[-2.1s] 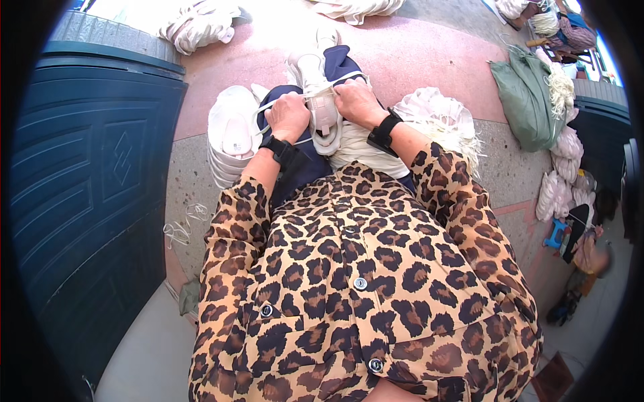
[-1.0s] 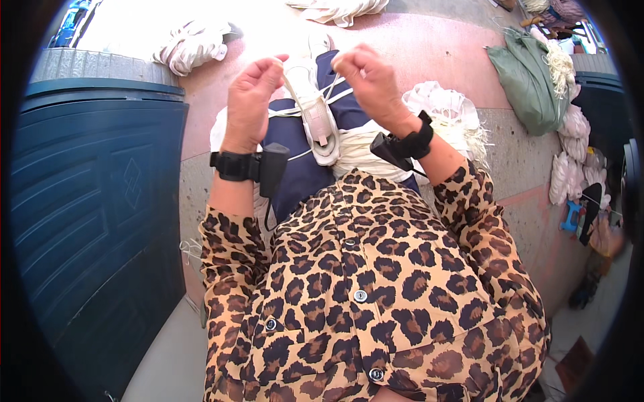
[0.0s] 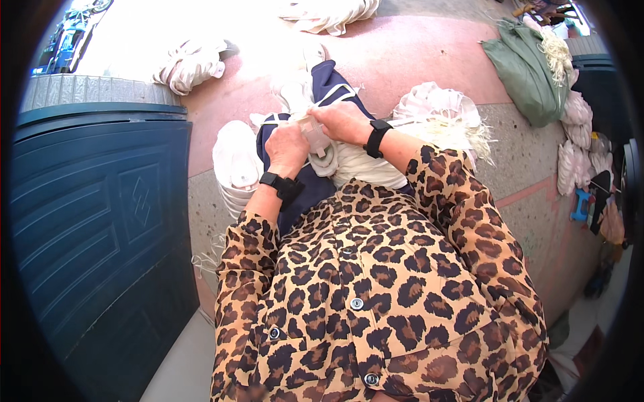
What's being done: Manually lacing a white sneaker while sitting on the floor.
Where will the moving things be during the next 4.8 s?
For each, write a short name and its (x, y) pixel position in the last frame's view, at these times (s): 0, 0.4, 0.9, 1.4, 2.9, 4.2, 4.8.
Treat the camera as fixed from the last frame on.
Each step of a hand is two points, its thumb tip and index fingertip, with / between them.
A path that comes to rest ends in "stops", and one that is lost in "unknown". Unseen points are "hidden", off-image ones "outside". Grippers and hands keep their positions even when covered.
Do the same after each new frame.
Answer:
left hand: (297, 133)/(295, 134) (306, 128)/(306, 130) (306, 128)/(302, 131) (305, 126)/(303, 127) (312, 64)/(309, 78) (296, 141)/(295, 134) (281, 127)/(282, 127)
right hand: (326, 123)/(313, 113) (325, 124)/(315, 113) (326, 122)/(312, 108) (324, 121)/(309, 106) (331, 95)/(331, 100) (312, 123)/(309, 120) (305, 121)/(312, 117)

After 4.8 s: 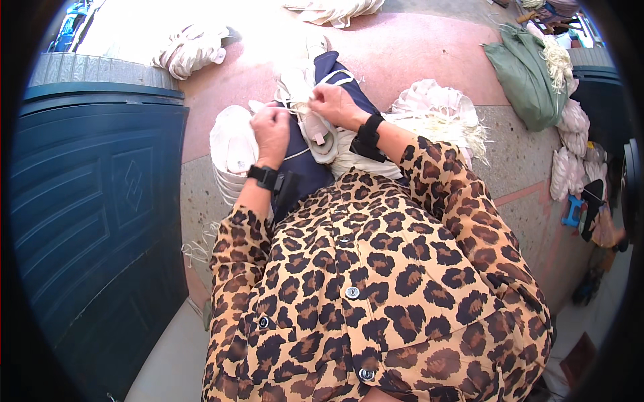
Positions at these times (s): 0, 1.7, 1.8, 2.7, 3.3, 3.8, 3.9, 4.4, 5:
white shoelace: (300, 106) (315, 106) (317, 106) (311, 102) stops
left hand: (283, 111)/(284, 111) (300, 120)/(294, 116) (299, 120)/(295, 117) (261, 135)/(270, 135) (129, 183)/(141, 179) (220, 140)/(225, 132) (270, 134)/(275, 130) (288, 110)/(286, 110) (278, 109)/(277, 109)
right hand: (307, 107)/(314, 104) (524, 94)/(523, 91) (525, 95)/(524, 91) (333, 67)/(337, 69) (315, 101)/(320, 98) (334, 119)/(334, 119) (335, 115)/(337, 116) (330, 111)/(331, 112) (330, 111)/(331, 107)

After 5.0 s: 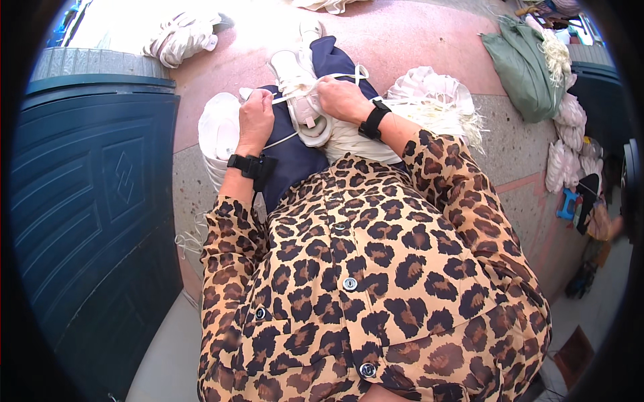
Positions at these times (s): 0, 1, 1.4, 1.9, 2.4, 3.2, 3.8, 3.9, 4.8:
left hand: (270, 95)/(269, 95) (290, 104)/(290, 106) (281, 103)/(281, 103) (284, 95)/(284, 90) (276, 91)/(277, 91) (277, 97)/(279, 93) (271, 98)/(271, 90) (271, 97)/(271, 89) (284, 98)/(285, 91)
right hand: (324, 96)/(325, 93) (325, 93)/(327, 94) (330, 85)/(334, 85) (329, 96)/(327, 94) (366, 25)/(364, 28) (526, 9)/(521, 2) (306, 101)/(307, 102) (307, 105)/(307, 102) outside/(435, 16)

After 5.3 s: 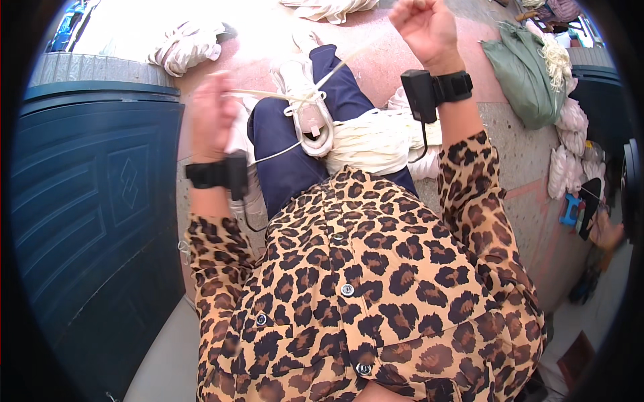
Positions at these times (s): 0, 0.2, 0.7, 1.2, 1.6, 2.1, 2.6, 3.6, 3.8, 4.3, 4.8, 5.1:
white sneaker upper: (240, 129) (240, 129) (240, 129) (240, 129) (240, 129) (240, 129) (240, 129) (240, 129) (222, 133) (199, 156) (212, 158) (187, 160)
left hand: (216, 77)/(229, 79) (173, 98)/(183, 98) (286, 124)/(289, 123) (283, 125)/(285, 131) (291, 121)/(290, 123) (291, 123)/(288, 123) (297, 117)/(295, 117) (213, 120)/(206, 121) (213, 142)/(208, 145) (172, 162)/(174, 175) (195, 159)/(195, 175) (205, 128)/(201, 144)
right hand: (422, 1)/(418, 3) (356, 69)/(351, 70) (329, 101)/(327, 104) (329, 111)/(328, 111) (327, 106)/(331, 104) (324, 111)/(330, 105) (317, 112)/(321, 111) (347, 118)/(351, 115) (344, 136)/(346, 129) (347, 118)/(354, 118) (408, 51)/(399, 66) (347, 77)/(336, 61)

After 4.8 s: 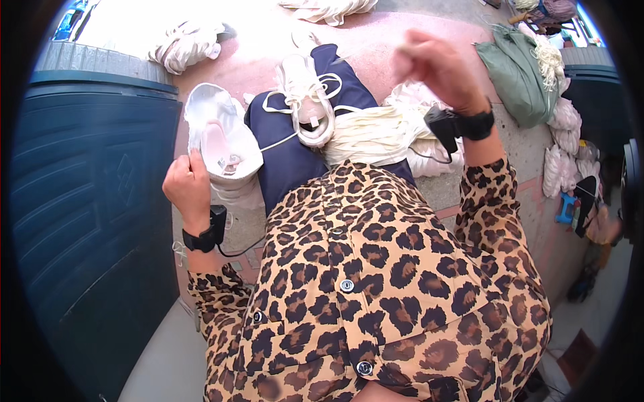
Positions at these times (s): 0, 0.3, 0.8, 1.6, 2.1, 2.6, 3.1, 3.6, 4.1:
white sneaker upper: (221, 134) (161, 159) (261, 111) (306, 101) (307, 100) (307, 94) stops
white shoelace: hidden hidden hidden hidden (342, 102) (365, 101) (364, 104) (363, 104) (357, 104)
left hand: (192, 150)/(192, 166) (205, 117)/(199, 134) (237, 141)/(244, 138) (298, 153)/(299, 141) (303, 149)/(302, 137) (305, 143)/(304, 135) (306, 147)/(309, 143) (274, 112)/(273, 126) (291, 115)/(286, 118)
right hand: (412, 46)/(404, 60) (351, 69)/(340, 53) (297, 127)/(296, 132) (330, 87)/(327, 94) (350, 94)/(355, 85) (374, 117)/(385, 114) (312, 108)/(327, 101) (324, 109)/(328, 101) (330, 108)/(332, 102)

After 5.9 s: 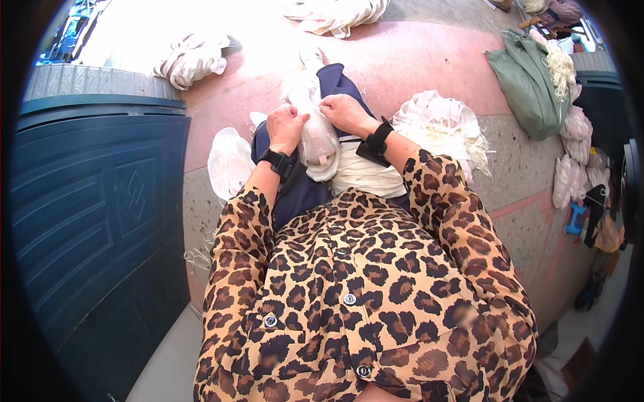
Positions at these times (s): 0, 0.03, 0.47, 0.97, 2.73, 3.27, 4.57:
white shoelace: (317, 107) (316, 107) (309, 109) (299, 108) (317, 111) (313, 107) (310, 109)
left hand: (307, 116)/(295, 113) (308, 116)/(295, 113) (307, 114)/(295, 113) (304, 117)/(296, 111) (307, 107)/(309, 112) (308, 109)/(310, 110) (309, 119)/(304, 123)
right hand: (320, 108)/(321, 108) (320, 107)/(320, 108) (318, 108)/(317, 108) (310, 114)/(303, 105) (331, 113)/(331, 115) (327, 108)/(327, 109) (322, 121)/(322, 114)

